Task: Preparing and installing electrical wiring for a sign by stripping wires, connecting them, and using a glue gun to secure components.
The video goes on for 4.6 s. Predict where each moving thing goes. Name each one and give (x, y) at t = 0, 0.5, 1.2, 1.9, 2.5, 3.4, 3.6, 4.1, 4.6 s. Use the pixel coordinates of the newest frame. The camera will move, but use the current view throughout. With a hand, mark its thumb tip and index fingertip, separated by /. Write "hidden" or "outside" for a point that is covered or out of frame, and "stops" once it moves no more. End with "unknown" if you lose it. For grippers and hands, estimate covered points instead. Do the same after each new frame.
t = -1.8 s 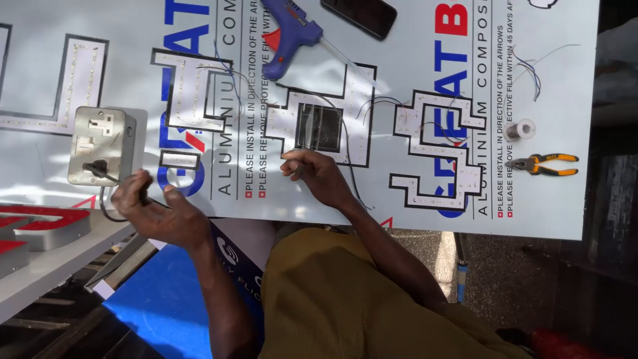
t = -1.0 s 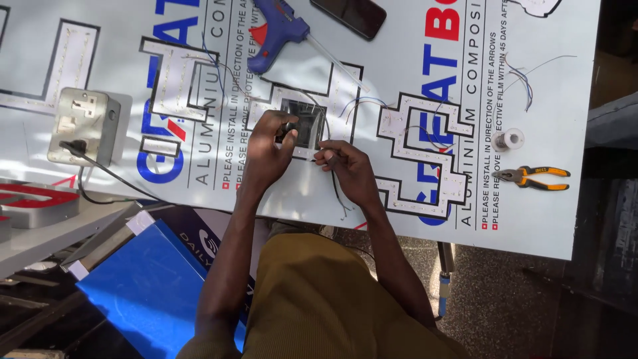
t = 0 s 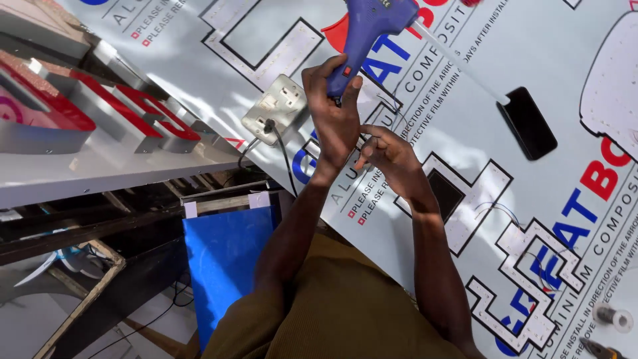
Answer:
blue hot glue gun: (373, 18) (199, 20) (217, 30) stops
left hand: (357, 77)/(344, 58) (204, 56)/(195, 49) (288, 99)/(291, 94) (433, 237)/(443, 227) (503, 324)/(505, 320) outside outside outside outside
right hand: (363, 149)/(354, 129) (297, 122)/(288, 106) (395, 160)/(399, 144) (463, 244)/(459, 233) (528, 328)/(525, 314) outside outside outside outside

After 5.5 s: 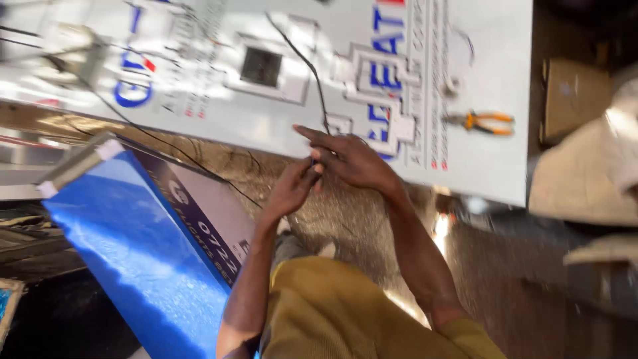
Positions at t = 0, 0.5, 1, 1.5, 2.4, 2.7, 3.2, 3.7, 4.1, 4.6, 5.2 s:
black sheathed cable: (321, 95) (189, 54) (116, 34) outside (152, 38) outside outside outside outside outside outside
thin blue and brown wires: hidden (244, 106) (238, 103) (193, 94) (255, 121) (154, 17) outside outside outside (200, 37) (141, 37)
left hand: (321, 166)/(319, 183) (169, 81)/(179, 79) (122, 40)/(123, 39) (110, 49)/(112, 52) (147, 59)/(168, 67) outside/(1, 18) outside outside outside outside outside
right hand: (313, 152)/(295, 128) outside (115, 49)/(107, 36) outside (190, 81)/(176, 70) (231, 18)/(234, 38) outside outside/(139, 2) outside (176, 6)/(171, 25) outside

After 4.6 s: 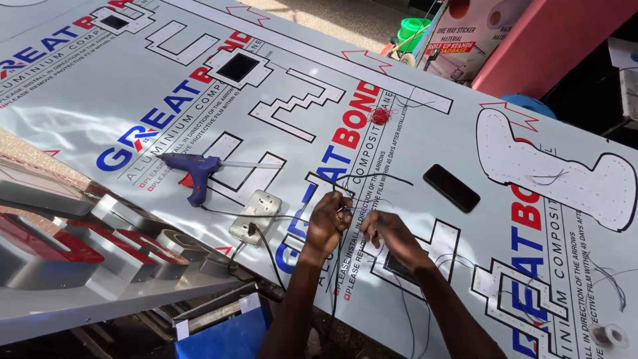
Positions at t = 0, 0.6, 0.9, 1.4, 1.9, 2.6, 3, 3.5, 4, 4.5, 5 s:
black sheathed cable: (349, 179) (309, 133) (322, 142) (240, 124) (344, 210) (330, 193) (327, 166) (364, 194) (343, 193) (290, 194) (313, 202)
thin blue and brown wires: (384, 244) (337, 237) (339, 231) (375, 259) (355, 208) (405, 159) (392, 179) (416, 208) (406, 219) (401, 233) (484, 258)
left hand: (335, 194)/(341, 194) (310, 147)/(320, 147) (310, 156)/(318, 154) (241, 126)/(253, 130) (340, 229)/(362, 233) (319, 229)/(325, 227) (312, 194)/(327, 183) (348, 208)/(359, 205) (328, 207)/(340, 207) (232, 175)/(241, 170) (292, 182)/(297, 180)
right hand: (372, 218)/(361, 229) (354, 132)/(343, 165) (356, 146)/(348, 175) (415, 213)/(415, 250) (366, 158)/(349, 171) (454, 153)/(434, 154) (418, 183)/(415, 183) (366, 229)/(361, 211) (353, 229)/(355, 216) (500, 272)/(492, 270) outside

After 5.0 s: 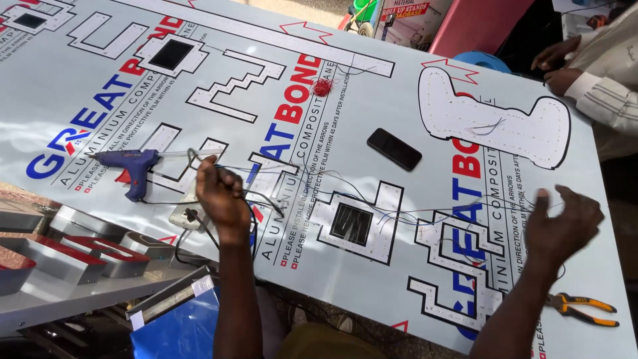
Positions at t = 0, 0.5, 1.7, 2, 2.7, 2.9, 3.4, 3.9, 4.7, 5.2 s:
black sheathed cable: (234, 179) (361, 189) (321, 150) (315, 129) (349, 285) (333, 262) (276, 279) (258, 204) (320, 199) (275, 248)
thin blue and brown wires: (404, 211) (483, 221) (417, 246) (411, 234) (378, 229) (359, 199) (363, 231) (388, 232) (399, 236) (364, 263)
left hand: (206, 163)/(214, 160) (343, 204)/(350, 214) (294, 170)/(306, 177) (281, 154)/(290, 156) (350, 244)/(367, 251) (331, 269)/(346, 276) (248, 256)/(259, 260) (233, 216)/(245, 233) (305, 216)/(321, 225) (201, 212)/(217, 207)
right hand: (544, 187)/(558, 187) (384, 244)/(377, 248) (304, 191)/(303, 221) (327, 236)/(329, 260) (387, 211)/(368, 223) (392, 171)/(373, 176) (404, 216)/(405, 207) (459, 192)/(466, 148) (328, 261)/(322, 245) (353, 284)/(359, 286)

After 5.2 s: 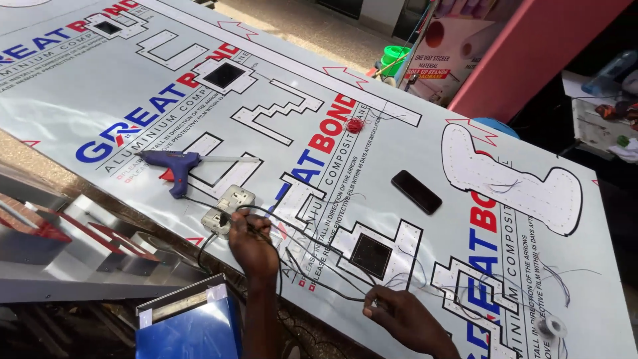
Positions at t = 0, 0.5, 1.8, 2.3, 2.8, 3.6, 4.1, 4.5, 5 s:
black sheathed cable: (294, 261) (316, 272) (345, 225) (323, 184) (314, 204) (377, 199) (356, 198) (365, 201) (403, 276)
thin blue and brown wires: (379, 289) (456, 272) (434, 292) (425, 296) (366, 307) (422, 245) (407, 222) (408, 265) (421, 299)
left hand: (234, 215)/(248, 213) (219, 223)/(227, 223) (328, 215)/(339, 214) (328, 193)/(337, 194) (265, 141)/(269, 141) (394, 292)/(391, 301) (342, 257)/(346, 264) (352, 265)/(365, 243) (389, 288)/(388, 270)
right hand: (365, 309)/(370, 313) (587, 282)/(587, 288) (392, 210)/(376, 238) (375, 200)/(362, 228) (428, 348)/outside (468, 232)/(451, 237) (503, 200)/(479, 208) (431, 245)/(443, 227) (441, 291)/(440, 290)

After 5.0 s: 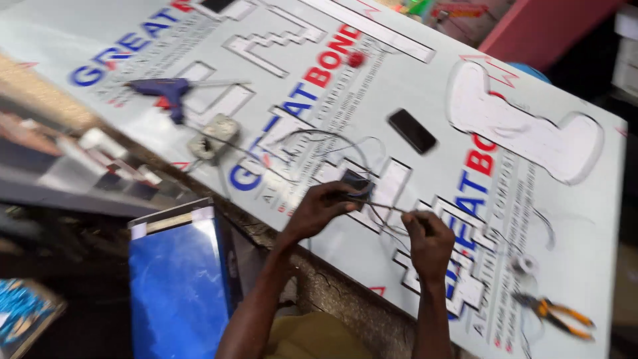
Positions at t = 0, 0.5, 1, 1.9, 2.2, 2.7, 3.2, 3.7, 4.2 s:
orange and black pliers: (545, 308) (545, 308) (555, 312) (429, 248) (367, 228) (344, 218) (342, 244) (382, 280) (369, 219)
black sheathed cable: (379, 205) (431, 193) (478, 185) (444, 198) (434, 189) (401, 188) (421, 197) stops
thin blue and brown wires: (399, 231) (380, 200) (380, 200) (380, 200) (380, 200) (380, 200) (380, 200) (380, 200) (335, 210)
left hand: (355, 208)/(356, 192) (365, 186)/(365, 181) (395, 202)/(389, 211) (374, 202)/(375, 207) (358, 195)/(361, 192) (325, 201)/(329, 196) (285, 189)/(294, 191) (309, 204)/(316, 211) (284, 207)/(300, 214)
right hand: (407, 215)/(408, 215) (559, 203)/(567, 219) (565, 331)/(561, 303) (426, 257)/(418, 239) (365, 242)/(356, 222) (331, 230)/(334, 209) (324, 256)/(329, 238) (381, 295)/(378, 273) (377, 236)/(372, 210)

